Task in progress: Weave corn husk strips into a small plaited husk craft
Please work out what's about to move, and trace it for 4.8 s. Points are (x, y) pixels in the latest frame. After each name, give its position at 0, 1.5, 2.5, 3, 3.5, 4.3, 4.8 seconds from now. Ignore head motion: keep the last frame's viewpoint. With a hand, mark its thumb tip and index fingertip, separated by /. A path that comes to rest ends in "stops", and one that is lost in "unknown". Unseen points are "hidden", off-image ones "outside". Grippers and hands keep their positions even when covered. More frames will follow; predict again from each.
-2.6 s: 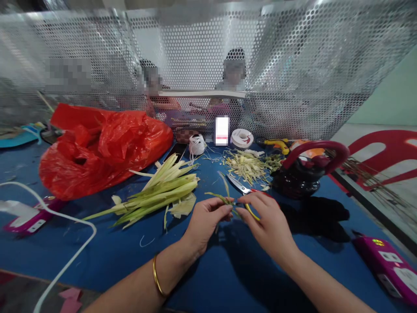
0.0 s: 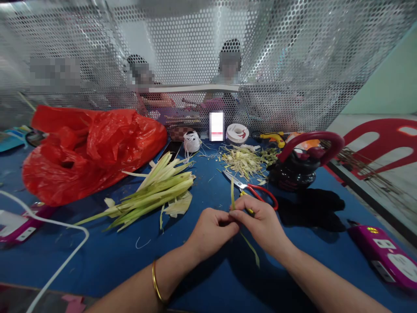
plaited corn husk strips: (234, 215) (234, 213) (227, 200) (227, 202) (227, 206) (233, 214) (228, 205)
left hand: (239, 224)/(238, 241) (243, 213)/(237, 222) (226, 197)/(232, 203) (231, 206)/(233, 207) (232, 209)/(231, 201) (243, 216)/(235, 218) (225, 197)/(229, 204)
right hand: (232, 210)/(236, 218) (235, 198)/(238, 206) (246, 195)/(242, 198) (222, 217)/(227, 233) (223, 222)/(225, 235) (234, 204)/(236, 209) (233, 202)/(233, 209)

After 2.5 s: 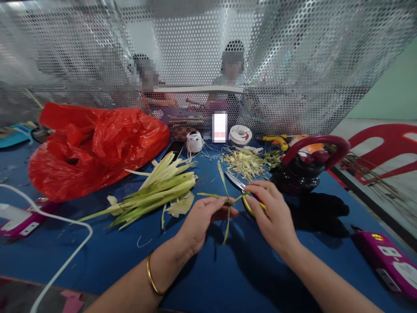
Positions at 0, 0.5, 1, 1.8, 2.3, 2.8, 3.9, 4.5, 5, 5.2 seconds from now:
plaited corn husk strips: (230, 202) (230, 203) (229, 206) (236, 215) (231, 206) (232, 208) (236, 216) (232, 212) (236, 216) (235, 217)
left hand: (230, 198)/(235, 204) (234, 208)/(236, 209) (235, 210)/(234, 203) (246, 218)/(238, 220) (228, 198)/(232, 205) (238, 206)/(234, 213) (247, 219)/(242, 224) (239, 227)/(236, 232) (244, 226)/(246, 230) (244, 232)/(249, 235)
right hand: (249, 197)/(245, 199) (225, 218)/(230, 235) (226, 223)/(228, 237) (238, 205)/(239, 210) (237, 203)/(236, 210) (236, 209)/(240, 219) (238, 205)/(244, 216) (231, 213)/(232, 215) (235, 210)/(237, 218) (233, 213)/(236, 221)

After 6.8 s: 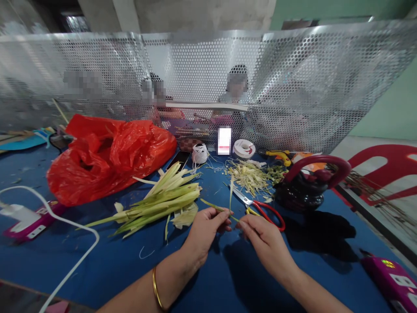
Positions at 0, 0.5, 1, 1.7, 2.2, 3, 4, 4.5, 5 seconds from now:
plaited corn husk strips: (231, 216) (225, 207) stops
black arm sleeve: (319, 243) (327, 238) (336, 250) (242, 250) (254, 260) (250, 253) (251, 307) (253, 284) (243, 280)
left hand: (234, 212)/(232, 213) (230, 218)/(232, 214) (262, 264)/(252, 210) (238, 230)/(238, 232) (233, 226)/(232, 234) (223, 220)/(225, 224) (234, 236)/(238, 240) (238, 275)/(254, 276) (245, 251)/(250, 259)
right hand: (241, 222)/(242, 238) (282, 222)/(285, 218) (341, 237)/(334, 233) (265, 215)/(263, 213) (270, 225)/(265, 221) (275, 230)/(268, 226) (259, 257)/(250, 245) (244, 242)/(242, 246) (236, 275)/(224, 270)

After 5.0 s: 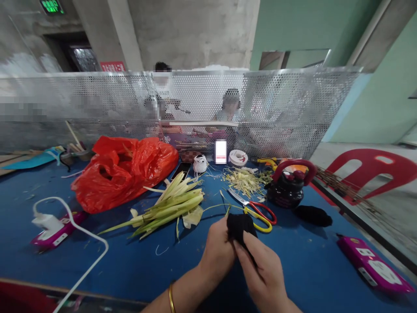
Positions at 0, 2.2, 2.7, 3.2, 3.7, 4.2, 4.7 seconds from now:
black arm sleeve: (240, 229) (187, 225) (177, 226) (168, 256) (186, 247) (169, 283) (168, 285)
left hand: (244, 231)/(248, 237) (202, 141)/(202, 132) (190, 127)/(186, 117) (216, 169)/(218, 167) (231, 182)/(235, 183) (232, 172)/(232, 172) (227, 177)/(231, 177)
right hand: (238, 245)/(229, 244) (189, 273)/(185, 246) (169, 307)/outside outside/(166, 301) outside (215, 218)/(218, 215) (207, 246)/(208, 252)

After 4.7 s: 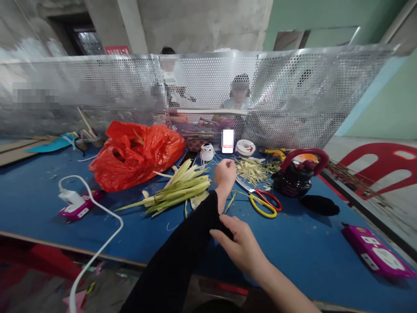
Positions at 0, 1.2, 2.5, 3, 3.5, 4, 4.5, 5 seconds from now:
black arm sleeve: (179, 252) (172, 265) (170, 262) (169, 263) (166, 262) (166, 260) (159, 271) (160, 270)
black arm sleeve: (319, 205) (319, 205) (319, 205) (319, 205) (319, 205) (313, 195) (251, 203) (247, 210)
left hand: (234, 163)/(238, 164) (254, 191)/(253, 193) unknown
right hand: (214, 223)/(215, 228) (222, 234)/(198, 222) (223, 244)/(210, 226) (214, 249)/(205, 226) (257, 208)/(253, 191) (305, 195)/(302, 194) (271, 200)/(266, 193) (249, 213)/(248, 202)

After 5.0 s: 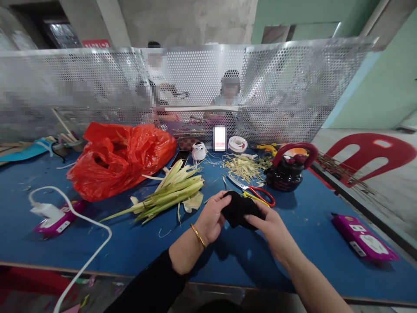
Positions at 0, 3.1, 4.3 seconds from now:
black arm sleeve: (150, 287) outside outside
black arm sleeve: (241, 211) (279, 232) (273, 236)
left hand: (234, 196)/(231, 197) (266, 246)/(256, 233) (309, 287)/(298, 261)
right hand: (243, 214)/(242, 202) (229, 149)/(229, 146) (220, 170)/(220, 168)

